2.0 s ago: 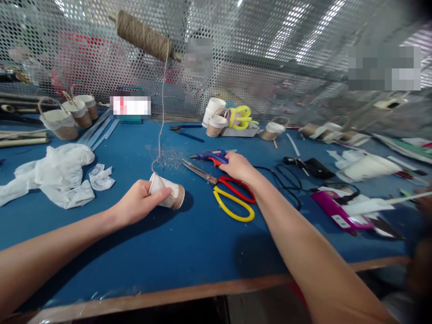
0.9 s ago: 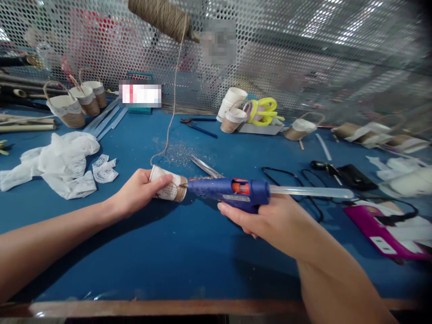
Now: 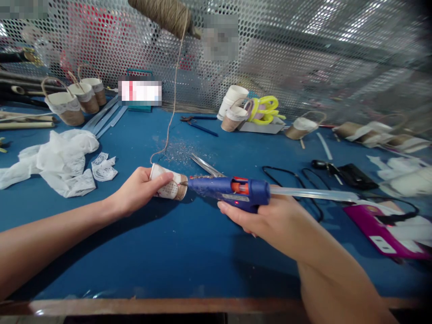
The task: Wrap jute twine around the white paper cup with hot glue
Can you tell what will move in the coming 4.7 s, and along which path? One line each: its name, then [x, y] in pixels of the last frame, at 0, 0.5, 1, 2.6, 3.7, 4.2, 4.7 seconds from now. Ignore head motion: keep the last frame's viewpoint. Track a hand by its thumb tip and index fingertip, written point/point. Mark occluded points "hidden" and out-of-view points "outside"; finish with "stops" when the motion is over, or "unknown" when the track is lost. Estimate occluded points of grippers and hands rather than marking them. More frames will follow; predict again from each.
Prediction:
left hand: [176, 176]/[176, 186] [175, 177]/[177, 186] [176, 178]/[178, 187] [174, 182]/[172, 197] [176, 179]/[178, 189] [175, 180]/[176, 193] [175, 178]/[178, 187]
right hand: [233, 208]/[216, 214] [238, 209]/[217, 212] [242, 208]/[219, 212] [223, 203]/[238, 221] [229, 206]/[230, 219] [222, 201]/[241, 220] [226, 208]/[233, 223]

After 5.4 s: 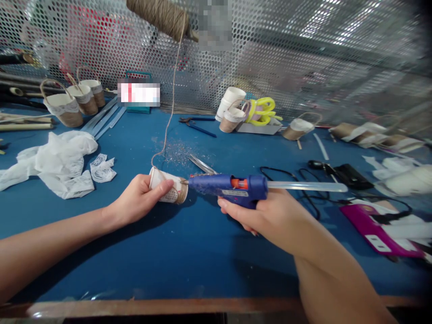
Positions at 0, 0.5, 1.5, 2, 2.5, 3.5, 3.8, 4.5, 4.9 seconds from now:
blue hot glue gun: [229, 185] [227, 181] [231, 183] [242, 182] [243, 181] [245, 183] [245, 188] [245, 189] [243, 183]
left hand: [173, 182]/[174, 196] [172, 186]/[170, 200] [173, 185]/[172, 200] [173, 197]/[166, 210] [172, 198]/[169, 209] [172, 193]/[161, 208] [172, 190]/[166, 204] [170, 187]/[164, 203] [172, 199]/[169, 211]

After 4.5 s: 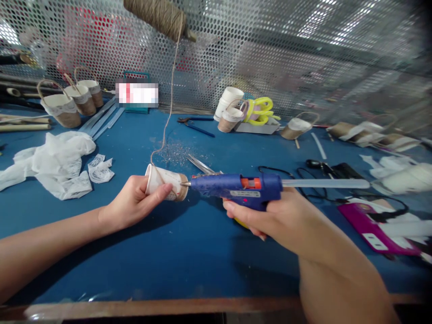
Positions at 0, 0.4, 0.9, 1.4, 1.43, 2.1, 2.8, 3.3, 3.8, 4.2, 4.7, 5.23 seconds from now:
white paper cup with twine band: [167, 184] [170, 188] [167, 185] [168, 187] [168, 187] [171, 197] [174, 203] [174, 201] [174, 202] [173, 202] [172, 202] [171, 189]
blue hot glue gun: [242, 188] [241, 183] [246, 160] [226, 151] [226, 152] [230, 155] stops
jute twine strand: [171, 106] [171, 106] [171, 106] [171, 106] [171, 106] [172, 106] [185, 116] [189, 113] [186, 110] [182, 109] [181, 109] [172, 106]
left hand: [168, 187]/[162, 203] [170, 199]/[167, 210] [169, 189]/[169, 200] [169, 191]/[166, 206] [170, 191]/[166, 207] [174, 199]/[164, 217] [181, 200]/[180, 212] [178, 200]/[182, 212] [176, 205]/[172, 224] [173, 207]/[166, 226] [171, 206]/[164, 225] [171, 207]/[182, 206]
right hand: [224, 203]/[238, 217] [224, 198]/[238, 213] [229, 178]/[242, 189] [226, 151]/[230, 161] [225, 152]/[229, 161] [168, 163]/[165, 170] [195, 162]/[196, 166] [192, 164]/[194, 168] [188, 171]/[188, 175] [183, 175]/[184, 179] [179, 179]/[182, 183] [189, 169]/[197, 185]

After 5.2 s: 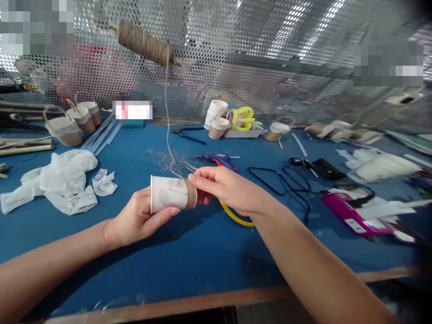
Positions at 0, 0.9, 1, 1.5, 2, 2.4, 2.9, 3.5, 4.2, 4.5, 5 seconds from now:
white paper cup with twine band: [173, 194] [169, 196] [171, 197] [176, 210] [170, 200] [167, 197] [165, 189] stops
blue hot glue gun: [220, 159] [220, 159] [220, 159] [220, 159] [220, 159] [221, 158] [221, 171] [219, 183] [218, 186] stops
left hand: [174, 211]/[184, 208] [177, 197]/[182, 195] [178, 201]/[182, 201] [182, 202]/[177, 220] [176, 194]/[177, 208] [173, 190]/[175, 202] [167, 188]/[164, 207] [168, 189]/[156, 210] [170, 190]/[164, 209] [170, 188]/[166, 207] [171, 182]/[173, 197]
right hand: [187, 176]/[195, 189] [185, 190]/[191, 198] [188, 186]/[190, 191] [188, 189]/[166, 195] [224, 156]/[221, 158] [225, 167]/[224, 161] [210, 190]/[209, 192] [206, 197]/[215, 204] [207, 199]/[226, 212] [208, 202]/[228, 216] unknown

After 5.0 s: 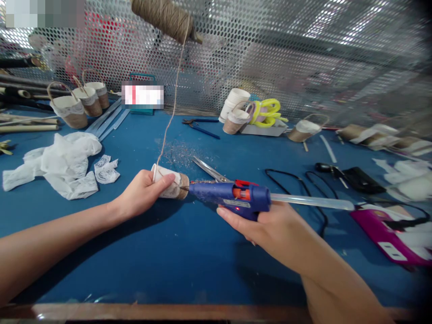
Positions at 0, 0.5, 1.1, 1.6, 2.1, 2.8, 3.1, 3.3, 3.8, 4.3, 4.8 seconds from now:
left hand: [176, 177]/[177, 192] [175, 180]/[176, 195] [175, 184]/[169, 203] [176, 176]/[178, 191] [176, 177]/[178, 191] [177, 188]/[169, 207] [175, 182]/[169, 202] [176, 178]/[176, 193] [176, 181]/[175, 197] [178, 187]/[169, 208] [177, 187]/[169, 206]

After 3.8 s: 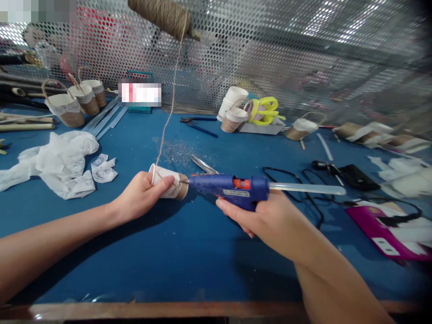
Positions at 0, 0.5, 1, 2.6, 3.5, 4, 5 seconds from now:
white paper cup with twine band: [169, 183] [169, 185] [170, 184] hidden [175, 201] [180, 211] [179, 208]
blue hot glue gun: [234, 188] [231, 181] [231, 182] [239, 141] [237, 157] stops
jute twine strand: [173, 104] [173, 104] [173, 104] [173, 104] [171, 112] [185, 118] [186, 115]
left hand: [173, 179]/[173, 195] [175, 186]/[167, 207] [174, 186]/[167, 205] unknown
right hand: [217, 199]/[241, 220] [215, 197]/[227, 208] [216, 197]/[229, 210] [232, 148]/[236, 159] [185, 167]/[179, 173] [197, 169]/[195, 174] [189, 182]/[189, 185]

